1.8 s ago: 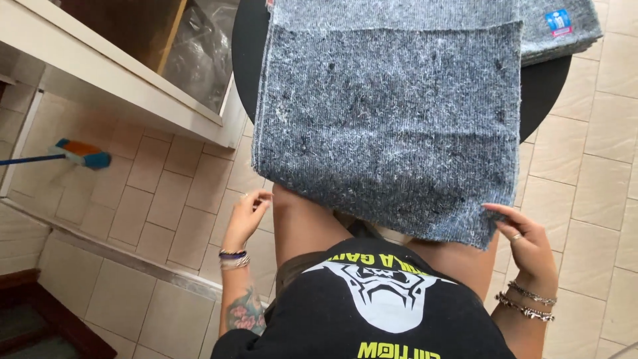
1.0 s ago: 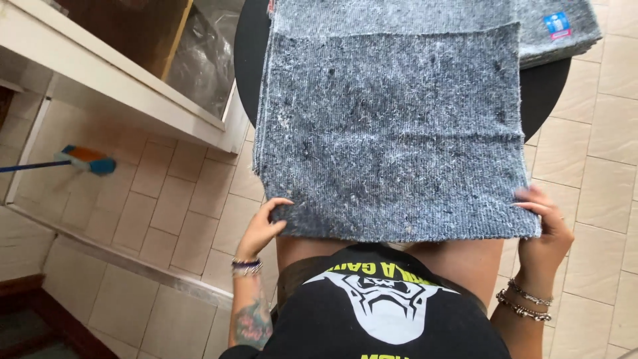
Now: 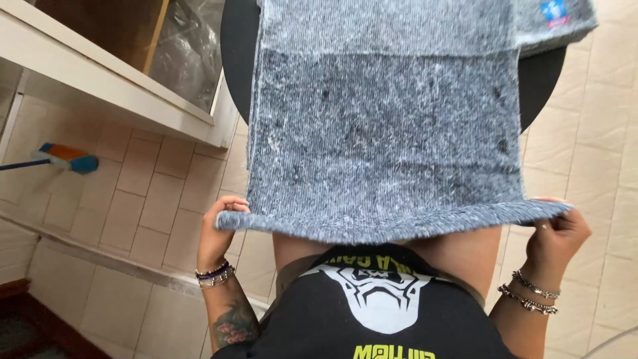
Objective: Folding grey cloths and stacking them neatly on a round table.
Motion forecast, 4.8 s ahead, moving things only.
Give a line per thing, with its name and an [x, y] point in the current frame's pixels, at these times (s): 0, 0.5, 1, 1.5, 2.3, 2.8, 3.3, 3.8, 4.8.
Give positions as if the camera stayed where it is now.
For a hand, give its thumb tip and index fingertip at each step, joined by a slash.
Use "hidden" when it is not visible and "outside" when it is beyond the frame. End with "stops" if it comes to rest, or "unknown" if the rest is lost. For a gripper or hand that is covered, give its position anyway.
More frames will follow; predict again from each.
grey cloth with blue label: [387, 160] [385, 120] [385, 107] [387, 109] [389, 111] [390, 119] [388, 118] [392, 120] [402, 113]
left hand: [245, 210]/[246, 205] [262, 71]/[261, 75] [261, 62]/[259, 68] [271, 94]/[256, 88] [257, 148]/[255, 150] [266, 164]/[257, 167] [277, 191]/[274, 188] [250, 179]/[251, 173] [303, 79]/[298, 73]
right hand: [535, 212]/[534, 202] [516, 96]/[520, 95] [515, 75]/[518, 78] [508, 116]/[517, 125] [505, 155]/[505, 159] [516, 151]/[522, 148] [412, 119]/[435, 94] [315, 164]/[315, 127] [382, 185]/[397, 147]

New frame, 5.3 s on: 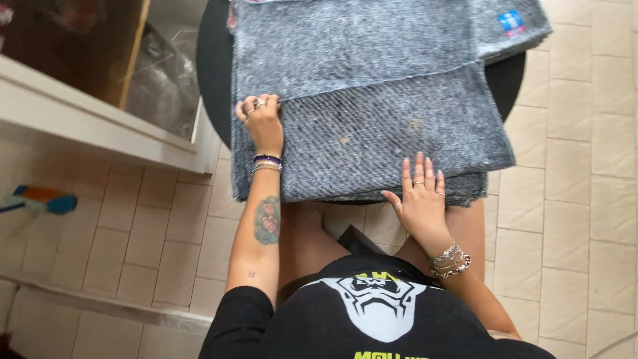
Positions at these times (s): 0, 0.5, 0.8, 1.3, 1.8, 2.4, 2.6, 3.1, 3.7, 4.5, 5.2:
grey cloth with blue label: [387, 132] [369, 137] [369, 137] [376, 135] [371, 134] [375, 139] [398, 131] [412, 131] [401, 134] [348, 129] [348, 128]
left hand: [277, 103]/[278, 99] [376, 132]/[372, 104] [378, 132]/[373, 102] [378, 163]/[376, 137] [292, 169]/[274, 147] [261, 169]/[237, 141] [265, 156]/[268, 127] [290, 154]/[288, 135] [289, 159]/[294, 147] [295, 154]/[292, 159] [294, 154]/[290, 160]
right hand: [383, 193]/[405, 162] [379, 114]/[396, 87] [439, 90]/[468, 70] [377, 165]/[374, 134] [443, 155]/[469, 132] [496, 146]/[500, 150] [541, 119]/[557, 126] [507, 158]/[510, 150] [515, 105]/[558, 105] [405, 179]/[404, 153] [407, 179]/[396, 146]

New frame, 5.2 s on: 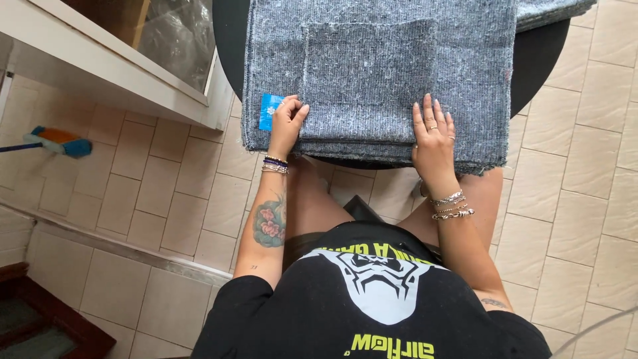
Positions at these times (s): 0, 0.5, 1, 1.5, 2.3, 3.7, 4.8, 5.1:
grey cloth with blue label: [367, 82] [367, 83] [365, 82] [362, 84] [371, 80] [389, 117] [414, 120] [408, 125]
left hand: [308, 105]/[303, 113] [307, 107]/[301, 114] [305, 108]/[300, 115] [307, 108]/[298, 118] [328, 84]/[334, 40] [361, 148]/[351, 151] [341, 117]/[335, 91] [332, 122]/[337, 102]
right hand: [422, 143]/[414, 105] [421, 141]/[415, 106] [408, 132]/[415, 99] [388, 69]/[423, 36] [387, 163]/[409, 129] [376, 186]/[392, 179] [446, 140]/[464, 152] [439, 146]/[447, 131]

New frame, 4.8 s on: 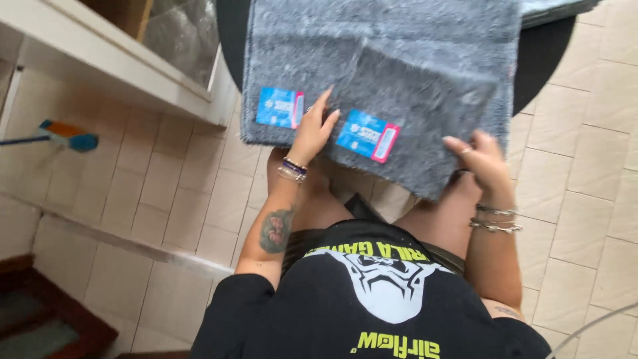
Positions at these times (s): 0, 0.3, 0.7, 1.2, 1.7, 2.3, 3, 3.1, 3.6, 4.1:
grey cloth with blue label: [411, 118] [408, 122] [536, 105] outside outside outside outside outside outside outside
left hand: [338, 113]/[332, 88] [329, 119]/[334, 99] [395, 76]/[395, 75] [395, 57]/[388, 64] [390, 58]/[384, 65] [388, 57]/[382, 64] stops
right hand: [442, 138]/[461, 150] [435, 143]/[444, 129] [546, 156]/[564, 135] outside outside outside outside outside outside outside

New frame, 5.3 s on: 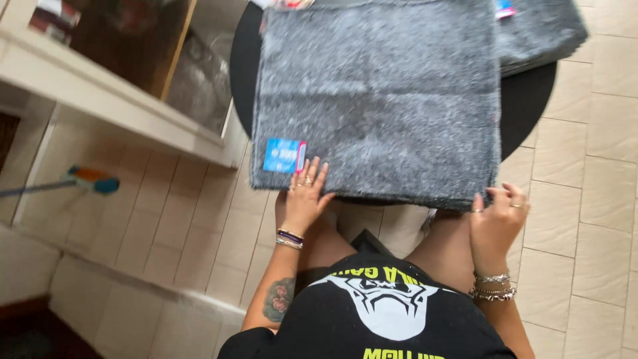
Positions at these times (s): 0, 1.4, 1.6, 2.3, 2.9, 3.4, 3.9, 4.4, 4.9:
grey cloth with blue label: [379, 98] [384, 85] [385, 86] [377, 98] [380, 133] [397, 244] [395, 96] [387, 112] [391, 103]
left hand: [335, 193]/[326, 164] [261, 175]/[251, 171] [263, 184]/[258, 171] [246, 183]/[250, 179] [226, 204]/[231, 199] [163, 223]/[169, 225] [273, 114]/[253, 85] [289, 189]/[277, 192] [262, 171]/[262, 161]
right hand: [479, 196]/[489, 191] [532, 161]/[540, 160] [531, 169]/[539, 170] [516, 195]/[520, 194] [548, 226]/[560, 227] unknown

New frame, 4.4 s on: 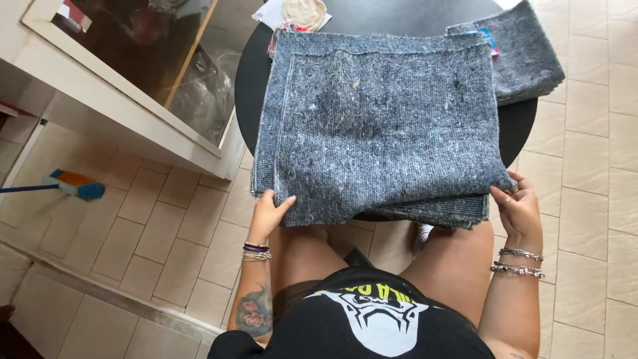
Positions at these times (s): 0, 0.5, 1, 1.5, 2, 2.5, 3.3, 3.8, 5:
grey cloth with blue label: [387, 132] [392, 124] [378, 140] [323, 139] [328, 147] [372, 148] [384, 167] [380, 167] [386, 166]
left hand: [292, 197]/[279, 200] [269, 177]/[268, 168] [279, 199]/[280, 199] [275, 165]/[281, 170] [282, 124]/[279, 125] [290, 132]/[279, 121] [292, 182]/[277, 175] [286, 149]/[280, 154] [295, 117]/[303, 99]
right hand: [495, 188]/[510, 169] [530, 143]/[532, 135] [459, 165]/[458, 135] [304, 194]/[292, 166] [365, 208]/[375, 198] [458, 145]/[465, 132] [482, 148]/[497, 134] [476, 157]/[490, 145] [477, 168]/[478, 152]

